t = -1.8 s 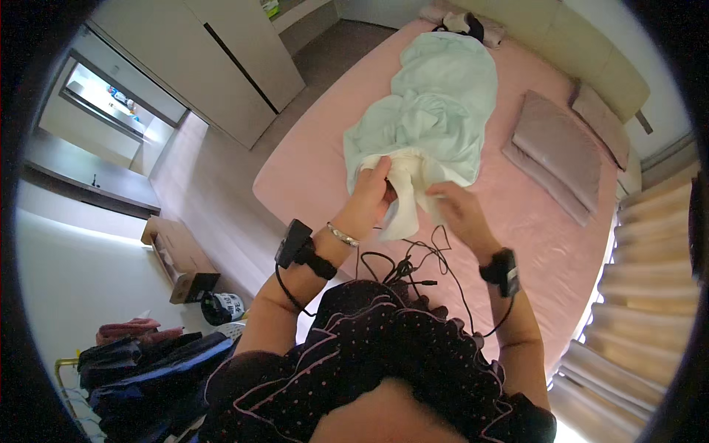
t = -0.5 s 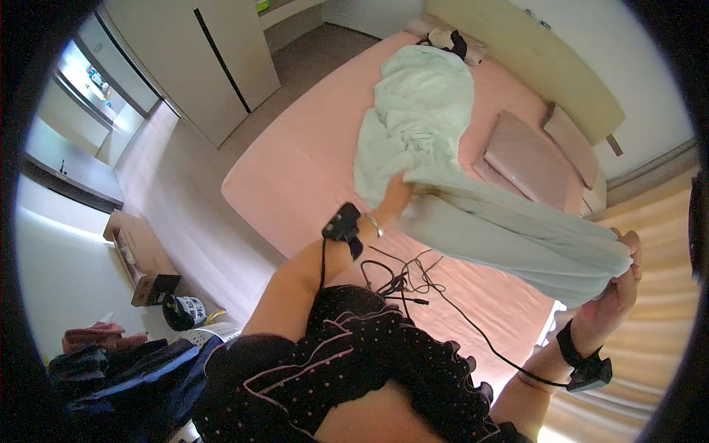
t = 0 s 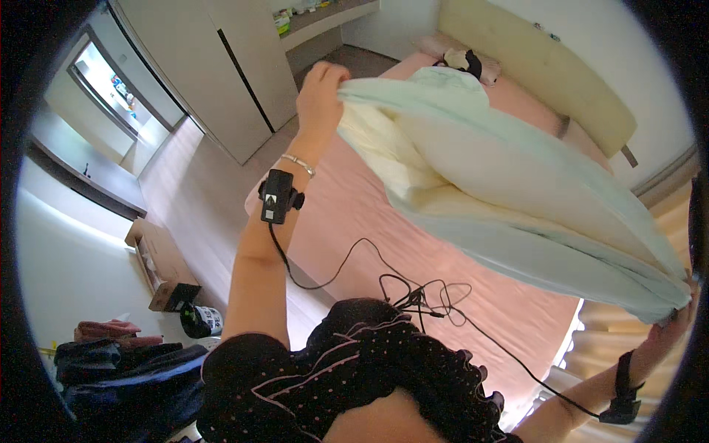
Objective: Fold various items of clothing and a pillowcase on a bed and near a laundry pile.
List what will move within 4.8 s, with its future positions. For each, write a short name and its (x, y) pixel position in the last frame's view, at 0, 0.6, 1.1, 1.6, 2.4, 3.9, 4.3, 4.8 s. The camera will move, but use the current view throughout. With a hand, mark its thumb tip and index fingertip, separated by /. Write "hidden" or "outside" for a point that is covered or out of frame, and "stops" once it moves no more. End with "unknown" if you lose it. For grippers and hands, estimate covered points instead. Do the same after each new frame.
pale green blanket: (498, 183) (433, 197) (469, 113) (517, 61) (440, 158) (446, 150) (436, 153) (438, 144)
left hand: (339, 95)/(345, 83) (251, 202)/(256, 199) outside (107, 71)/(112, 64) (436, 246)/(428, 212) unknown
right hand: (688, 292)/(687, 277) (609, 317)/(609, 301) (654, 160)/(656, 150) unknown

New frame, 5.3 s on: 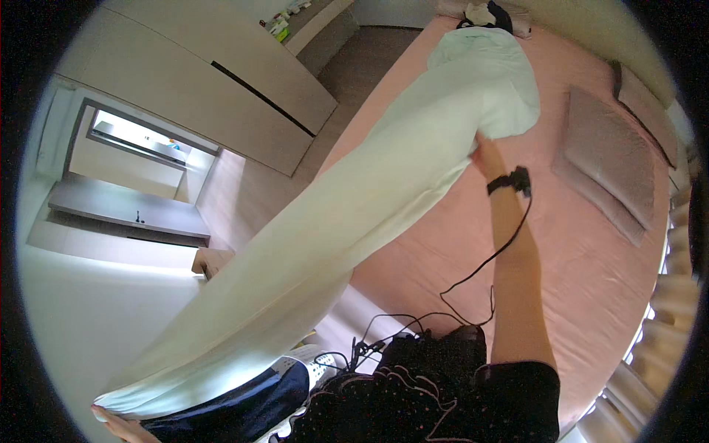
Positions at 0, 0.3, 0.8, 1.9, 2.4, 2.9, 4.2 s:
pale green blanket: (371, 194) (358, 196) (385, 200) (415, 202) (419, 230) (354, 241) (411, 215)
left hand: (93, 407)/(95, 400) (87, 403)/(91, 395) (103, 411)/(105, 407) (125, 425)/(124, 421) (136, 417)/(135, 414) (135, 368)/(137, 365) (318, 306)/(316, 291)
right hand: (469, 134)/(466, 128) (425, 156)/(423, 157) (464, 201)/(469, 194) (510, 238)/(516, 235) (546, 258)/(543, 259) (510, 79)/(509, 67) (351, 277)/(339, 267)

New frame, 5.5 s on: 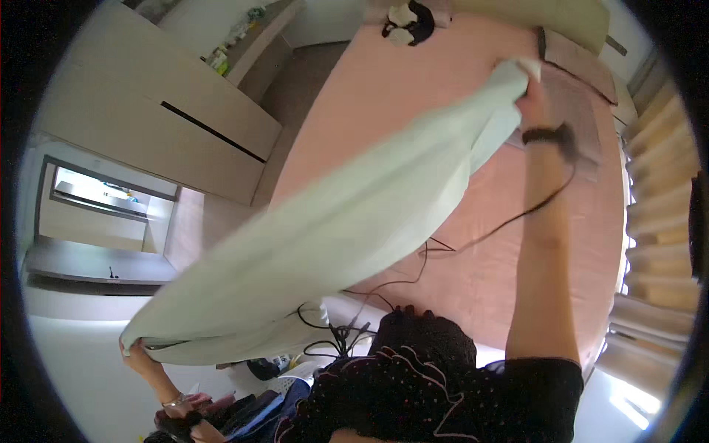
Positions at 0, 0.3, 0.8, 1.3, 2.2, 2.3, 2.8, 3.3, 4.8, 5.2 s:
pale green blanket: (343, 227) (300, 186) (388, 275) (371, 274) (417, 233) (417, 246) (414, 223) (412, 229) (371, 275) (435, 290)
left hand: (133, 336)/(130, 329) (101, 344)/(100, 339) (186, 363)/(185, 359) (188, 349)/(190, 347) (216, 319)/(214, 316) (216, 319)/(214, 316) (224, 313)/(221, 312) (222, 328)/(222, 322) (220, 261)/(214, 247) (299, 289)/(304, 281)
right hand: (524, 76)/(518, 71) (575, 4)/outside (609, 231)/(602, 225) (593, 154)/(587, 151) (502, 169)/(505, 166) (493, 169)/(496, 167) (513, 178)/(510, 163) (500, 181)/(495, 168) unknown

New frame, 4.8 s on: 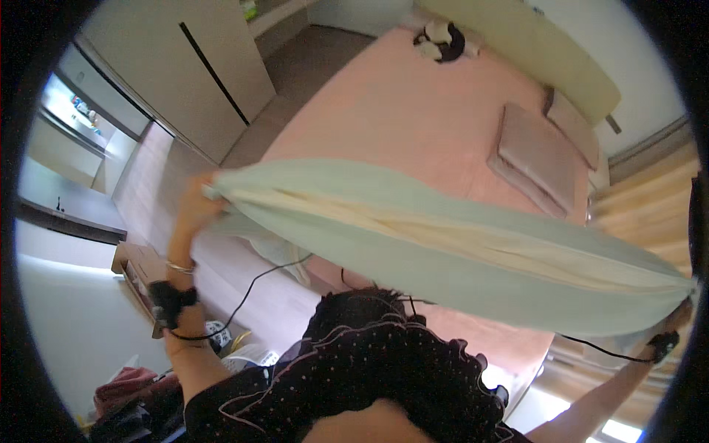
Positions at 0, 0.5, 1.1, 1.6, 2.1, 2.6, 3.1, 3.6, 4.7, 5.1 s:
pale green blanket: (443, 244) (439, 280) (508, 169) (575, 44) (432, 229) (440, 246) (444, 247) (420, 205) (403, 237) (421, 266)
left hand: (224, 200)/(218, 182) (308, 255)/(314, 247) outside unknown

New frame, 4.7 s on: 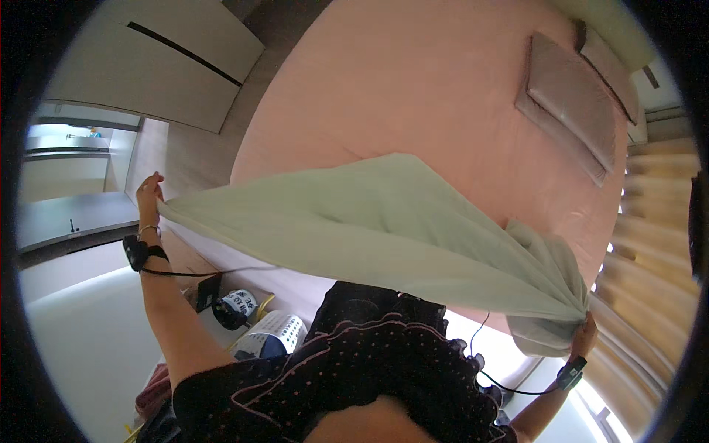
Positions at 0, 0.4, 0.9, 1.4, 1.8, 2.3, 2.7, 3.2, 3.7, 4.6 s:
pale green blanket: (399, 238) (433, 246) (450, 224) (438, 221) (441, 224) (453, 208) (322, 184) (316, 141) (474, 179) (526, 203)
left hand: (156, 171)/(161, 176) (318, 172)/(319, 158) (303, 119)/(300, 113) (295, 174)/(288, 167) (339, 142)/(332, 142) (287, 105)/(284, 107) (60, 122)/(74, 111) (68, 151)/(83, 150) (224, 176)/(218, 165) (309, 186)/(300, 172)
right hand: (582, 328)/(587, 312) (576, 349)/(586, 335) (586, 347)/(596, 333) (589, 340)/(597, 331) (585, 341)/(592, 331) (602, 327)/(610, 313) (630, 317)/(631, 310) (659, 211)/(663, 197) (625, 283)/(627, 276) (607, 280)/(611, 264)

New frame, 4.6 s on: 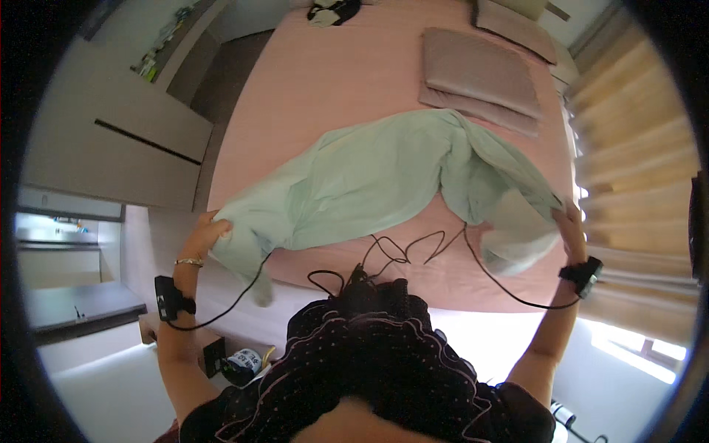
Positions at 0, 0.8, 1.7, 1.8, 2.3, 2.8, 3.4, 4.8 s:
pale green blanket: (399, 177) (430, 186) (443, 210) (440, 205) (403, 192) (434, 222) (530, 220) (489, 271)
left hand: (229, 224)/(226, 218) (431, 231)/(434, 222) (439, 184)/(439, 168) (437, 189)/(436, 169) (444, 250)/(434, 246) (415, 208)/(420, 204) (380, 313)/(407, 312) (454, 173)/(453, 158)
right hand: (556, 214)/(555, 198) (463, 244)/(462, 232) (496, 262)/(499, 245) (493, 247)/(494, 231) (427, 265)/(444, 245) (517, 345)/(526, 319) (671, 293)/(675, 281) unknown

